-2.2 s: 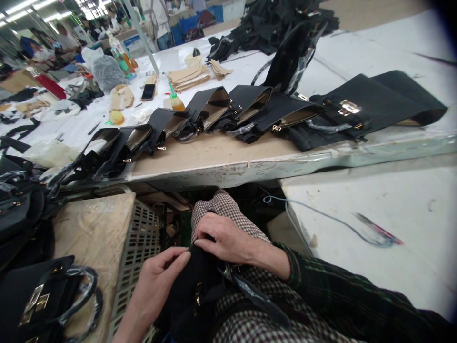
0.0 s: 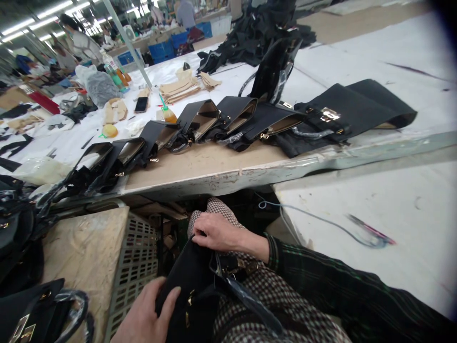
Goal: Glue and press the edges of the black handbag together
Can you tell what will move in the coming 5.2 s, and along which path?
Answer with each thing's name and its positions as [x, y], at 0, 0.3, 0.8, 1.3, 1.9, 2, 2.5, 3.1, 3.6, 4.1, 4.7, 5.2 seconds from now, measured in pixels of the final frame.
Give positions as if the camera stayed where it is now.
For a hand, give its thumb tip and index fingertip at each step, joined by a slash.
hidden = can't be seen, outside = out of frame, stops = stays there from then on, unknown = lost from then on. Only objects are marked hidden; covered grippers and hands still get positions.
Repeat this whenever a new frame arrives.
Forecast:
black handbag with gold hardware: [193, 291] [192, 297] [198, 286] [222, 284] [226, 270] [227, 269] [227, 274] [228, 272] [230, 270] stops
left hand: [169, 293]/[168, 271] [197, 251]/[196, 248] [200, 245]/[201, 237] [189, 275]/[205, 255] [202, 251]/[208, 239] [202, 252]/[208, 240] [202, 254]/[207, 242] [202, 249]/[209, 236] [208, 255]/[214, 235] [215, 247]/[219, 241] stops
right hand: [196, 239]/[201, 239] [198, 241]/[200, 240] [223, 282]/[220, 242] [261, 274]/[241, 250] [251, 260]/[249, 241] [252, 259]/[252, 245] [253, 261]/[252, 260] [254, 258]/[255, 258] [253, 251]/[254, 253] [250, 248]/[253, 248] [248, 256]/[250, 240] [250, 253]/[241, 240]

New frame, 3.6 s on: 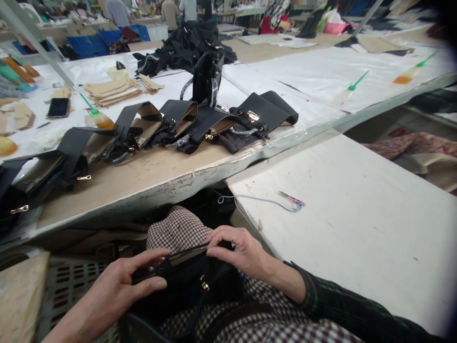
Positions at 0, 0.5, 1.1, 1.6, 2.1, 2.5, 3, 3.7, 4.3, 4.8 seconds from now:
black handbag with gold hardware: [190, 283] [188, 279] [188, 281] [188, 281] [187, 284] [193, 281] [195, 276] [193, 281] [190, 290] [188, 295]
left hand: [165, 276]/[172, 249] [172, 263]/[178, 253] [170, 270]/[178, 257] [170, 266]/[175, 256] [167, 267]/[165, 266] [167, 265]/[161, 275] [171, 258]/[165, 263] [170, 259]/[161, 271] [170, 262]/[161, 274] [165, 264]/[159, 277]
right hand: [210, 252]/[211, 253] [208, 250]/[211, 249] [207, 258]/[208, 241] [207, 256]/[199, 245] [210, 257]/[201, 246] [217, 261]/[215, 265] [216, 252]/[216, 260] [211, 256]/[202, 258] [184, 269]/[197, 270] [179, 266]/[191, 272]

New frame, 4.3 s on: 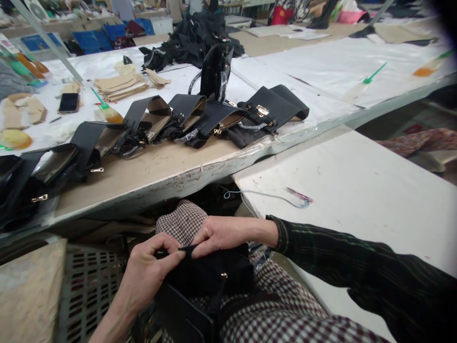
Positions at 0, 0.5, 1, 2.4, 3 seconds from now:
black handbag with gold hardware: [204, 276] [201, 281] [202, 281] [213, 274] [212, 275]
left hand: [183, 251]/[175, 261] [178, 252]/[173, 264] [180, 249]/[173, 262] [177, 260]/[183, 257] [177, 255]/[176, 265]
right hand: [197, 257]/[209, 258] [191, 254]/[204, 260] [192, 256]/[201, 263] [196, 251]/[183, 242] [183, 251]/[180, 252]

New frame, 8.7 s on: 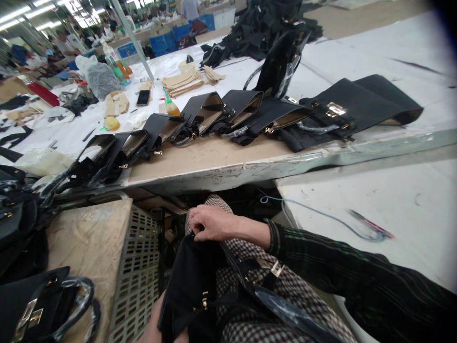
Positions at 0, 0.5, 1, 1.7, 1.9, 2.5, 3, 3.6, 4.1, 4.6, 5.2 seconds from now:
black handbag with gold hardware: [204, 289] [203, 292] [210, 288] [230, 267] [227, 268] [222, 270] [219, 273] [218, 276] [222, 271] [236, 260] [236, 258]
right hand: [197, 239]/[200, 235] [210, 241]/[215, 239] [200, 239]/[201, 232] [219, 233]/[213, 228] [216, 235]/[210, 224] [213, 231]/[211, 228] [211, 234]/[213, 232] [212, 231]/[212, 230] [214, 228]/[213, 227] [224, 227]/[217, 221] [220, 223]/[216, 225]

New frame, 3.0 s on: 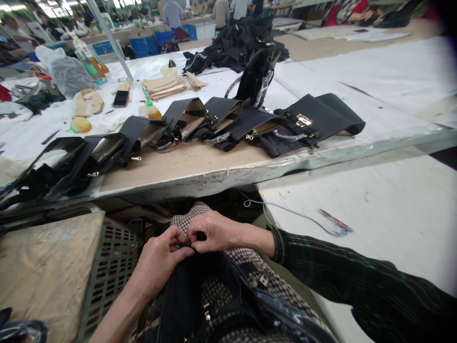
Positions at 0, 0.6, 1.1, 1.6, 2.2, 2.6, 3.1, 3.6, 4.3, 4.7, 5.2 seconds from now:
black handbag with gold hardware: [204, 291] [203, 294] [207, 287] [222, 273] [222, 271] [219, 275] [224, 269] [229, 270] [236, 285] [222, 296] [212, 283]
left hand: [191, 249]/[187, 245] [190, 246]/[184, 253] [187, 242]/[191, 244] [190, 239]/[192, 245] [200, 238]/[203, 239] [200, 238]/[199, 246] [196, 236]/[198, 244] [212, 243]/[216, 234] [215, 264]/[226, 254] [201, 282]/[202, 286] [193, 277]/[185, 292]
right hand: [195, 246]/[197, 244] [196, 242]/[196, 242] [198, 239]/[197, 239] [209, 237]/[201, 231] [204, 234]/[200, 236] [204, 236]/[200, 239] [218, 233]/[206, 239] [247, 260]/[251, 265] [267, 280]/[260, 285] [255, 288]/[254, 284] [239, 268]/[236, 275]

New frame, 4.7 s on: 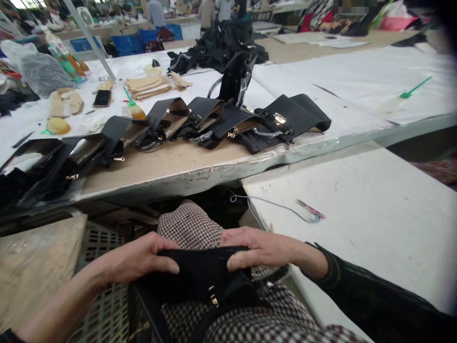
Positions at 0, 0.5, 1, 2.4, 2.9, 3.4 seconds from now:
black handbag with gold hardware: [200, 280] [193, 271] [198, 268] [200, 258] [197, 269] [199, 275]
left hand: [181, 270]/[183, 274] [176, 268]/[168, 283] [182, 258]/[181, 274] [177, 257]/[185, 246] [171, 252]/[173, 253] [178, 248]/[181, 250]
right hand: [229, 269]/[230, 268] [217, 255]/[216, 262] [221, 247]/[221, 255] [199, 231]/[183, 227] [190, 238]/[184, 240] [188, 237]/[183, 232]

